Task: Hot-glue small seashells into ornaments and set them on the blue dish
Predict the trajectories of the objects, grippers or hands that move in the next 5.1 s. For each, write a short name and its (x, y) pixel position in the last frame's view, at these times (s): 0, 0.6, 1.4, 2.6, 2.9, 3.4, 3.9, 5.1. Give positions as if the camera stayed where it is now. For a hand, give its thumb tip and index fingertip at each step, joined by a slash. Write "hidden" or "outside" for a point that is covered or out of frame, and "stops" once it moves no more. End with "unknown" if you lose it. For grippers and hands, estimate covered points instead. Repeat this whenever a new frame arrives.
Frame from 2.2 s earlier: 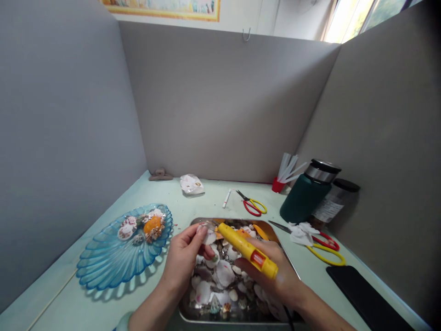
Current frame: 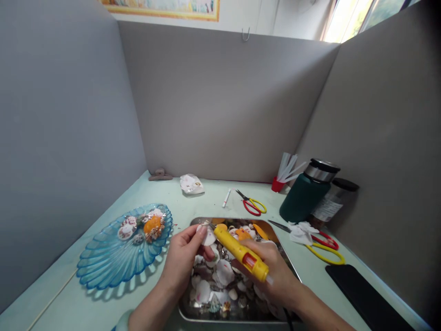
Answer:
left hand: (208, 226)/(213, 235) (211, 229)/(216, 231) (210, 228)/(214, 226) (211, 228)/(215, 226) (211, 228)/(214, 225) (206, 227)/(209, 224) (208, 228)/(214, 228) (210, 228)/(217, 231)
right hand: (237, 265)/(234, 256) (238, 264)/(235, 258) (239, 262)/(239, 263) (235, 263)/(240, 262) (235, 263)/(242, 264) (236, 261)/(240, 259) (235, 264)/(244, 264) (235, 264)/(246, 266)

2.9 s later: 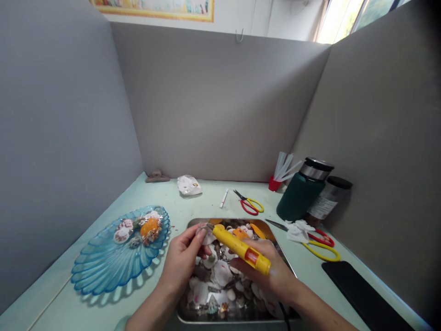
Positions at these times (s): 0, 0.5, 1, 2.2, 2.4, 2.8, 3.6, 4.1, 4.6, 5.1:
yellow hot glue gun: (240, 247) (241, 247) (240, 248) (240, 248) (239, 248) (240, 247) (247, 238) (248, 233) stops
white seashell ornament: (207, 234) (203, 231) (206, 235) (208, 238) (205, 235) (204, 234) (215, 242) (223, 248) (225, 249) (225, 251)
left hand: (208, 229)/(211, 226) (202, 228)/(206, 225) (205, 229)/(211, 229) (207, 229)/(214, 232) (203, 228)/(209, 230) (202, 228)/(209, 231) (214, 235)/(220, 237) (223, 240)/(229, 243) stops
right hand: (232, 263)/(239, 264) (233, 261)/(237, 260) (232, 264)/(241, 264) (232, 264)/(243, 266) (232, 264)/(241, 265) (233, 262)/(242, 266) (233, 251)/(235, 248) (236, 245)/(236, 248) (236, 244)/(238, 251) (235, 246)/(239, 257)

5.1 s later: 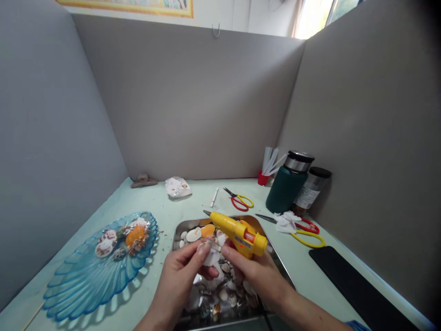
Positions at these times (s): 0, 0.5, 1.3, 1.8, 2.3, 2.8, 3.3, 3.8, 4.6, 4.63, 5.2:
yellow hot glue gun: (236, 231) (236, 233) (235, 235) (235, 236) (236, 237) (236, 238) (238, 234) (240, 228) (228, 243) stops
white seashell ornament: (212, 253) (212, 255) (213, 256) (210, 253) (210, 254) (210, 255) (213, 254) (195, 239) (187, 241) (187, 241) (191, 241)
left hand: (211, 244)/(217, 243) (213, 245)/(217, 245) (214, 248)/(216, 244) (203, 239)/(209, 241) (204, 240)/(211, 245) (203, 241)/(210, 246) (209, 245)/(215, 240) (198, 237)/(201, 249) (187, 231)/(187, 251) stops
right hand: (222, 247)/(227, 257) (222, 249)/(226, 258) (223, 250)/(225, 258) (224, 251)/(221, 250) (223, 252)/(221, 252) (224, 252)/(222, 252) (225, 248)/(226, 255) (229, 244)/(229, 248) (222, 264)/(222, 262) (222, 264)/(222, 262) (223, 259)/(225, 259)

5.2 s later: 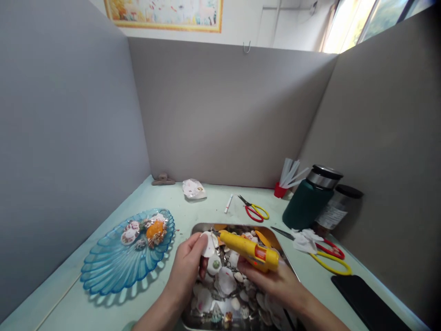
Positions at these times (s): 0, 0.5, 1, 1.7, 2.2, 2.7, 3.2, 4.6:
white seashell ornament: (209, 243) (205, 240) (207, 243) (209, 244) (226, 259) (229, 262) (228, 261) (230, 265)
left hand: (210, 233)/(208, 253) (205, 231)/(207, 248) (214, 236)/(213, 247) (216, 238)/(215, 246) (231, 254)/(228, 252) (225, 247)/(226, 248) (224, 247)/(225, 251) (233, 256)/(239, 266)

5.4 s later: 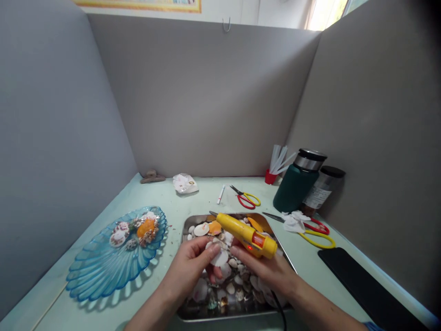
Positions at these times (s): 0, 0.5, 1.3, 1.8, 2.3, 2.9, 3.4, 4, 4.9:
white seashell ornament: (218, 253) (218, 252) (221, 252) (220, 254) (219, 251) (217, 251) (211, 248) (216, 249) (209, 237)
left hand: (223, 244)/(225, 256) (226, 245)/(228, 258) (222, 242)/(226, 244) (226, 246)/(223, 249) (227, 250)/(225, 247) (223, 246)/(225, 249) (216, 236)/(217, 247) (223, 244)/(224, 250) (205, 228)/(219, 230)

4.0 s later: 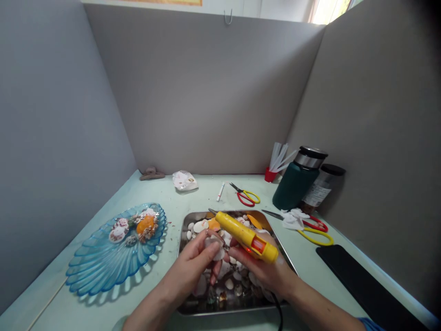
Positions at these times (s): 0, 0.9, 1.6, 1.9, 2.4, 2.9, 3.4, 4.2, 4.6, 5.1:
yellow hot glue gun: (245, 235) (241, 224) (231, 255) stops
white seashell ornament: (215, 246) (208, 234) (205, 231) (208, 230) (213, 239) (212, 240) (210, 239) stops
left hand: (222, 242)/(223, 247) (204, 225)/(219, 227) (202, 229)/(208, 216) (213, 237)/(202, 213) (210, 231)/(208, 221) (208, 231)/(209, 235) (213, 234)/(211, 224) (213, 234)/(214, 235) (212, 235)/(214, 236) (213, 233)/(214, 231)
right hand: (230, 247)/(234, 252) (232, 240)/(232, 239) (238, 250)/(237, 237) (216, 236)/(217, 236) (222, 232)/(223, 242) (220, 233)/(219, 239) (222, 233)/(221, 238) (219, 232)/(219, 242) (219, 233)/(219, 245) (221, 234)/(225, 247)

